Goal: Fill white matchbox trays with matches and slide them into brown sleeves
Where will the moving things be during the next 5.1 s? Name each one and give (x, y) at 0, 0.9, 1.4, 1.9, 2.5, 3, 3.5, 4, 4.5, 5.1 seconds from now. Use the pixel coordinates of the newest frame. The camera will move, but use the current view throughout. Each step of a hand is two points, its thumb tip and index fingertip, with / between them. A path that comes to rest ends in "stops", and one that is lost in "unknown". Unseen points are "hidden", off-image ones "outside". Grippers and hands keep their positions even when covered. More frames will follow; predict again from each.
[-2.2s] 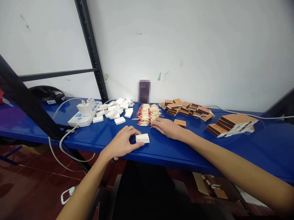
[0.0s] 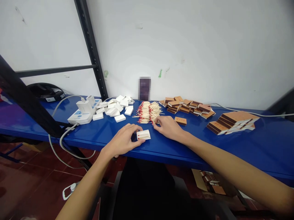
right hand: (154, 124)/(156, 126) (157, 124)/(157, 126) (157, 120)/(157, 122) (156, 123)/(157, 125) (158, 123)/(159, 124) (149, 138)/(150, 139) (152, 122)/(149, 122) (150, 121)/(148, 122) (149, 127)/(144, 127) (149, 130)/(148, 130)

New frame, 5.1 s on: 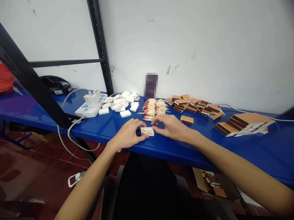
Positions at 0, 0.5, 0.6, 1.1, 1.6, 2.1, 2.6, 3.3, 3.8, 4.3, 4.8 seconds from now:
white matchbox tray: (147, 131) (148, 131) (148, 131) (148, 131) (146, 129) (148, 127) (148, 131) (149, 133) (147, 131) (147, 132) (149, 137)
red-tipped match: hidden (160, 121) (161, 122) (161, 125) (147, 129) hidden hidden hidden hidden hidden hidden
left hand: (149, 136)/(147, 130) (149, 134)/(148, 129) (149, 134)/(148, 129) (149, 135)/(148, 130) (148, 134)/(147, 127) (147, 130)/(151, 126) (148, 134)/(149, 126) (148, 138)/(149, 127) (148, 136)/(147, 125) (148, 137)/(146, 129) (148, 142)/(147, 134)
right hand: (154, 127)/(153, 126) (165, 122)/(165, 125) (166, 122)/(165, 124) (165, 125)/(166, 127) (151, 129)/(151, 129) (160, 119)/(161, 120) (161, 120)/(160, 121) (153, 120)/(153, 122) (154, 122)/(154, 124) (157, 124)/(158, 125) (155, 123)/(157, 126)

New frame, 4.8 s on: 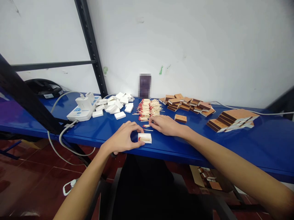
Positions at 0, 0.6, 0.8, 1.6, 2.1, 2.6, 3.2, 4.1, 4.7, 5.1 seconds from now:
white matchbox tray: (145, 138) (144, 135) (144, 136) (144, 136) (144, 138) (142, 133) (141, 131) (142, 133) stops
left hand: (144, 143)/(143, 135) (144, 141)/(143, 133) (144, 141)/(143, 133) (144, 142)/(142, 134) (144, 144)/(142, 136) (142, 138)/(140, 130) (143, 136)/(142, 128) stops
right hand: (151, 124)/(152, 126) (150, 123)/(151, 125) (149, 123)/(150, 124) (147, 122)/(149, 124) (147, 126)/(148, 127) (145, 131)/(146, 131) (151, 124)/(153, 127) (145, 120)/(146, 121) (153, 125)/(153, 126) (151, 126)/(153, 127)

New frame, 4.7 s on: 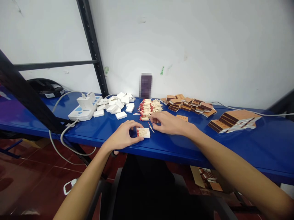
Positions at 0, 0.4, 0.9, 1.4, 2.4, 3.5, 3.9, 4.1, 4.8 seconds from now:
white matchbox tray: (143, 133) (144, 133) (143, 132) (141, 127) (143, 130) (144, 132) (144, 133) (144, 133) (143, 128)
left hand: (144, 138)/(144, 130) (144, 138)/(144, 130) (143, 137)/(144, 129) (141, 131)/(142, 124) (143, 134)/(144, 128) (144, 136)/(144, 129) (145, 139)/(143, 131) (146, 139)/(144, 131) (144, 131)/(144, 126)
right hand: (154, 125)/(154, 126) (152, 126)/(154, 128) (156, 131)/(157, 132) (155, 127)/(157, 128) (160, 122)/(158, 123) (157, 128)/(159, 129) (146, 130)/(146, 131) (158, 128)/(160, 128) (158, 123)/(156, 122)

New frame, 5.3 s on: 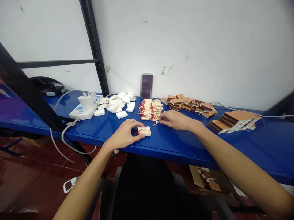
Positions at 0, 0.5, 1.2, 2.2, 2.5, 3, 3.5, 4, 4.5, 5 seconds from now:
white matchbox tray: (144, 131) (144, 132) (139, 127) (150, 128) (151, 131) (150, 130) (151, 131) (151, 131) (150, 129) (148, 130)
red-tipped match: (155, 124) (155, 124) (147, 124) (159, 122) (158, 128) hidden hidden hidden hidden hidden
red-tipped match: hidden hidden hidden (129, 136) (129, 136) (129, 136) (129, 136) (129, 136) (129, 136) (135, 133)
left hand: (145, 135)/(145, 128) (145, 136)/(145, 129) (140, 134)/(143, 125) (147, 136)/(146, 131) (146, 138)/(146, 132) (134, 129)/(135, 124) (141, 133)/(139, 136) (147, 130)/(145, 131) (136, 124)/(135, 127) (133, 133)/(131, 135)
right hand: (161, 122)/(161, 123) (160, 122)/(162, 125) (150, 125)/(152, 126) (162, 123)/(165, 125) (162, 130)/(164, 132) (155, 128)/(156, 130) (151, 127)/(150, 129) (159, 130)/(154, 127) (157, 133)/(153, 127) (156, 134)/(150, 130)

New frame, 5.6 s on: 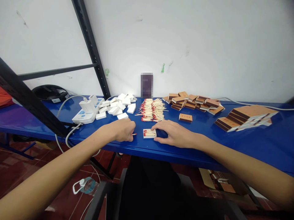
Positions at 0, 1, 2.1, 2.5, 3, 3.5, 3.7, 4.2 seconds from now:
left hand: (130, 137)/(129, 137) (139, 120)/(141, 122) (147, 139)/(148, 131) (147, 140)/(148, 131) (147, 139)/(148, 131) (147, 138)/(146, 133) (146, 136)/(145, 134) (147, 136)/(143, 133)
right hand: (155, 139)/(151, 132) (154, 132)/(154, 134) (165, 131)/(163, 131) (165, 126)/(166, 127) (162, 128)/(163, 129) (167, 124)/(165, 123) (166, 125)/(165, 124) (162, 126)/(166, 129)

